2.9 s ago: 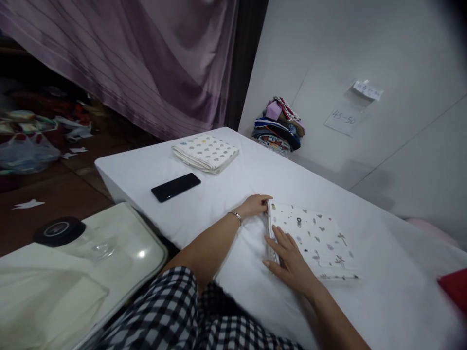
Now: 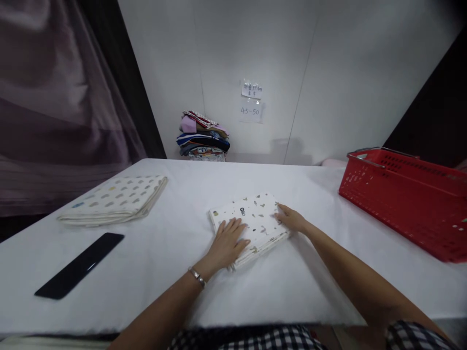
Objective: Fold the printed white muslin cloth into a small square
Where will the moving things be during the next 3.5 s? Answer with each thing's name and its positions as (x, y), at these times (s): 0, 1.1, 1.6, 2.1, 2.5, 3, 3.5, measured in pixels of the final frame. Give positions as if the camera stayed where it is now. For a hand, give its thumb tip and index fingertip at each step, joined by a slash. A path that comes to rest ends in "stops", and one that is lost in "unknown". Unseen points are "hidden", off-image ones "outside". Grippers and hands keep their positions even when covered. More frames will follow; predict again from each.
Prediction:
white printed muslin cloth: (250, 224) (273, 219) stops
left hand: (247, 239)/(245, 224) (243, 218)/(234, 215) (237, 223)/(242, 220) (237, 223)/(244, 221) (237, 223)/(244, 222) (233, 223)/(242, 221) (273, 232)/(276, 227)
right hand: (276, 214)/(278, 205) (290, 199)/(288, 193) (275, 246)/(273, 246) (276, 249)/(273, 248) (276, 250)/(272, 250) (276, 252)/(269, 247) (297, 236)/(291, 232)

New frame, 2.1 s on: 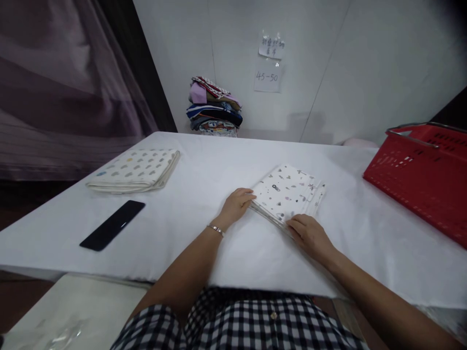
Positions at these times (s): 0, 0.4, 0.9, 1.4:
left hand: (250, 200)/(257, 198) (250, 199)/(257, 199) (246, 199)/(254, 198) (288, 212)/(292, 207)
right hand: (290, 227)/(286, 226) (290, 228)/(285, 228) (289, 230)/(282, 225) (313, 217)/(307, 212)

